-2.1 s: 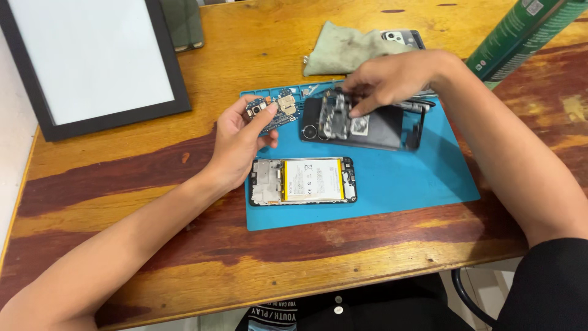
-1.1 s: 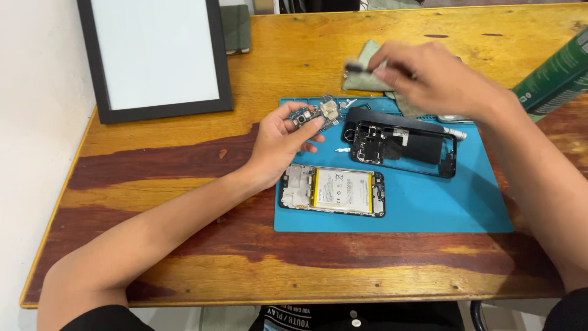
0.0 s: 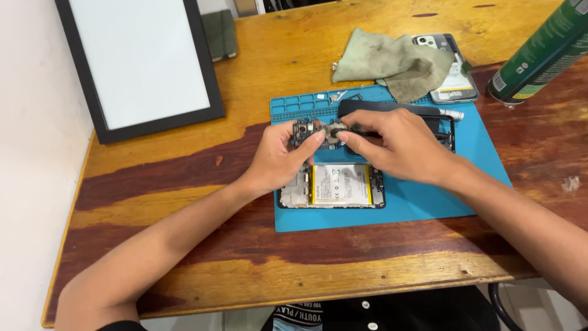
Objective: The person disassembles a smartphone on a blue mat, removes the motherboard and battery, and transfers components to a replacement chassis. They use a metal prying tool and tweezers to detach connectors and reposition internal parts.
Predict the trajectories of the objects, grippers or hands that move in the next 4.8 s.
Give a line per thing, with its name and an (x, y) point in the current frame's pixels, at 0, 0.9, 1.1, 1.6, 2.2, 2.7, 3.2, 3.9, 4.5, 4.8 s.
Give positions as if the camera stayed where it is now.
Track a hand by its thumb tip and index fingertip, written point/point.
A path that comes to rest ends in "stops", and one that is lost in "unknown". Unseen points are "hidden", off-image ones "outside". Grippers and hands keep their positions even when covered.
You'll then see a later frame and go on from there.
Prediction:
left hand: (320, 138)/(325, 138) (324, 138)/(331, 136) (322, 138)/(330, 132) (324, 139)/(327, 144) (322, 140)/(329, 133) (313, 126)/(321, 132) (315, 127)/(312, 119) (316, 132)/(315, 123) stops
right hand: (343, 139)/(344, 128) (345, 148)/(344, 135) (343, 137)/(339, 136) (342, 144)/(337, 143) (343, 149)/(339, 133) (336, 141)/(332, 126) (340, 133)/(338, 125) (335, 136)/(335, 118) (336, 135)/(344, 111) (334, 142)/(343, 119)

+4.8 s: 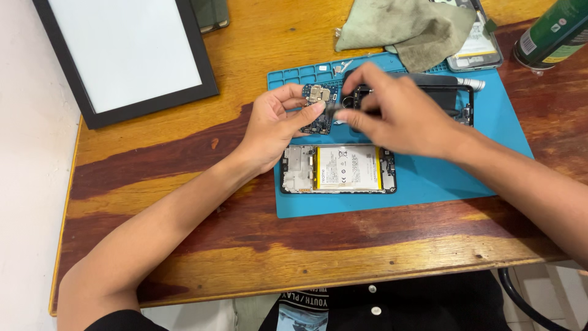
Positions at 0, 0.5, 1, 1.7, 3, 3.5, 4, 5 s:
blue phone motherboard: (318, 109) (319, 110) (313, 105) (316, 102) (334, 82) (337, 89) stops
black cleaning brush: (369, 110) (374, 106) (369, 121) (397, 111) (372, 110) (391, 86) (403, 73) (370, 111)
left hand: (319, 107)/(320, 99) (315, 99)/(320, 92) (305, 89)/(311, 90) (306, 90)/(310, 93) (321, 104)/(330, 113) (324, 111)/(332, 121) (325, 112)/(335, 121) (324, 114)/(335, 116)
right hand: (340, 118)/(349, 91) (344, 108)/(360, 87) (338, 130)/(363, 117) (349, 144)/(322, 120) (344, 117)/(365, 108) (356, 87)/(381, 83) (366, 65)/(393, 66) (345, 116)/(365, 112)

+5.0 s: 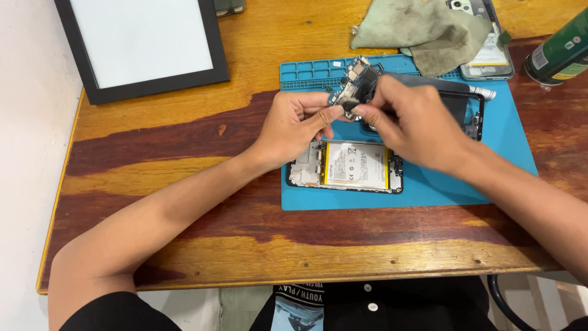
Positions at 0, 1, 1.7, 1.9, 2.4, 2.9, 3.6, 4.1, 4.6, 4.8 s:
blue phone motherboard: (356, 85) (356, 77) (346, 69) (351, 78) (353, 93) (359, 96) (349, 131) (287, 165) (290, 159) (296, 155)
black cleaning brush: (386, 110) (367, 104) (433, 85) (417, 104) (412, 114) (413, 114) (420, 113) (373, 144) (383, 150) (384, 151)
left hand: (340, 110)/(350, 113) (335, 98)/(343, 108) (329, 93)/(341, 89) (332, 95)/(343, 87) (332, 96)/(342, 71) (346, 139)/(345, 72) (328, 155)/(352, 92) (268, 185)/(295, 146) (268, 176)/(299, 138) (273, 174)/(302, 132)
right hand: (360, 114)/(381, 111) (353, 114)/(381, 111) (393, 73)/(420, 48) (387, 104)/(388, 82) (382, 107)/(397, 99) (382, 123)/(389, 122) (384, 110)/(406, 106) (353, 167)/(358, 132) (333, 195)/(329, 155) (340, 192)/(328, 153)

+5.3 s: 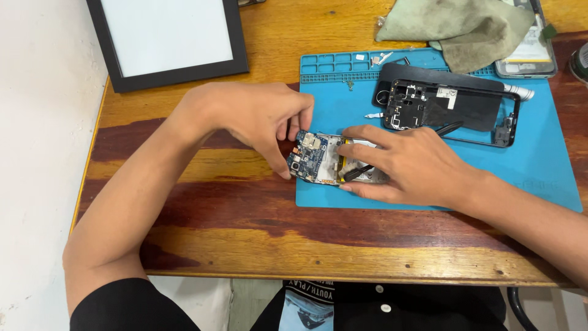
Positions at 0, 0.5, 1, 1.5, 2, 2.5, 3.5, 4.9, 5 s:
blue phone motherboard: (308, 155) (317, 158) (320, 158) (322, 159) (324, 158) (323, 157) (320, 159) stops
black cleaning brush: (397, 153) (398, 154) (396, 153) (395, 153) (395, 152) (393, 151) (391, 153) (382, 156) (382, 155)
left hand: (286, 181)/(301, 128) (295, 182)/(303, 130) (298, 185)/(303, 134) (301, 185)/(309, 130) (307, 181)/(308, 130) (305, 180)/(306, 127) (311, 149)/(308, 132) (307, 163)/(312, 128) (306, 164)/(312, 131)
right hand: (348, 191)/(344, 151) (349, 191)/(341, 151) (349, 190)/(346, 151) (350, 190)/(340, 149) (349, 189)/(340, 149) (350, 190)/(346, 151) (343, 190)/(325, 147) (344, 190)/(319, 160) (340, 192)/(320, 150)

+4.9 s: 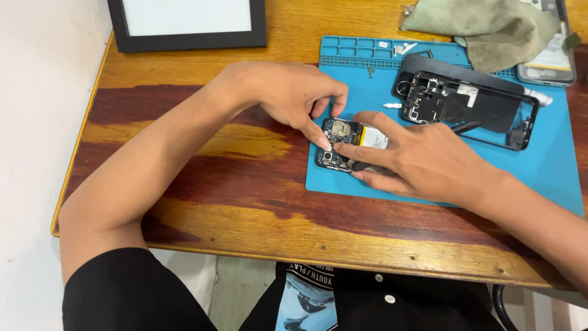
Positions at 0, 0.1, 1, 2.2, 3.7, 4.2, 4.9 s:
blue phone motherboard: (337, 144) (338, 147) hidden hidden (314, 124) stops
black cleaning brush: (409, 147) (411, 145) (476, 122) (581, 110) stops
metal prying tool: hidden hidden hidden hidden (522, 108) (521, 153) (496, 237)
left hand: (322, 149)/(329, 115) (322, 150)/(330, 117) (393, 186)/(394, 131) (388, 188)/(368, 147) (384, 188)/(417, 161) (385, 189)/(413, 169) (377, 178)/(415, 166)
right hand: (361, 179)/(338, 147) (358, 181)/(342, 137) (469, 140)/(464, 124) (401, 113)/(403, 107) (480, 140)/(476, 135) (467, 178)/(456, 172) (484, 229)/(445, 197)

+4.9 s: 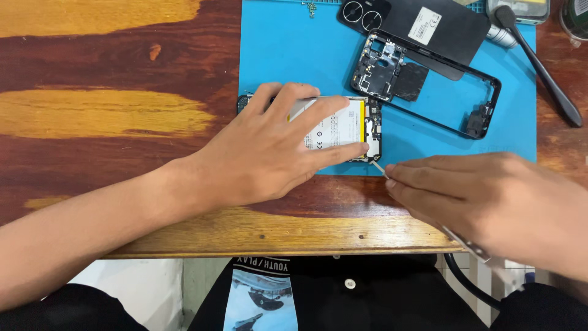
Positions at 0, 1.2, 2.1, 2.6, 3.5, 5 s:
phone chassis with battery: (312, 129) (314, 130) (319, 127) (329, 133) (332, 116) (335, 112)
metal prying tool: (446, 227) (494, 129) (490, 131) (477, 123) (458, 113) (451, 131)
left hand: (323, 166)/(363, 151) (326, 171)/(370, 151) (324, 168)/(359, 147) (331, 169)/(364, 147) (331, 154)/(357, 136) (330, 150)/(357, 136)
right hand: (434, 217)/(396, 183) (414, 133)/(428, 147) (402, 149)/(396, 158) (401, 142)/(396, 138) (479, 128)/(430, 109) (435, 149)/(429, 136)

